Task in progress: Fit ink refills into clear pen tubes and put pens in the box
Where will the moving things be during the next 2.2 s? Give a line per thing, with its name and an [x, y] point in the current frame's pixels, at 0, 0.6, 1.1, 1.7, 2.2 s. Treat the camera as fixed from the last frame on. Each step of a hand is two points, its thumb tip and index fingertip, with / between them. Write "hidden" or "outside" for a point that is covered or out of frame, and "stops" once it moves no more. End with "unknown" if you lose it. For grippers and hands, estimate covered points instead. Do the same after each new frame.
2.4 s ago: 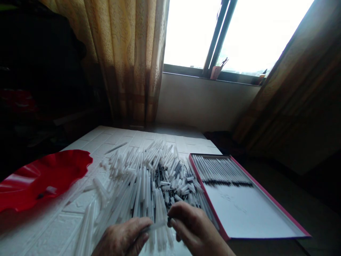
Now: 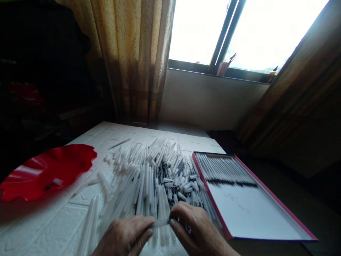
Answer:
right hand: [173, 220]/[173, 228] [174, 223]/[170, 222] [172, 221]/[179, 233] [176, 225]/[174, 226] [170, 219]/[179, 237]

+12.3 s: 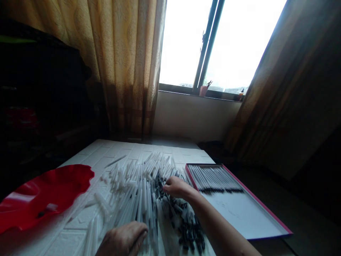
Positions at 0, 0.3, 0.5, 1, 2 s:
thin ink refill: [162, 183] [173, 191] [185, 200] [209, 215] [212, 208]
empty clear pen tube: hidden hidden hidden [165, 211] [176, 222]
right hand: [162, 191]/[164, 190] [178, 201]/[179, 204] [191, 210]/[180, 197] [200, 215]/[193, 211] [216, 204]/[210, 205]

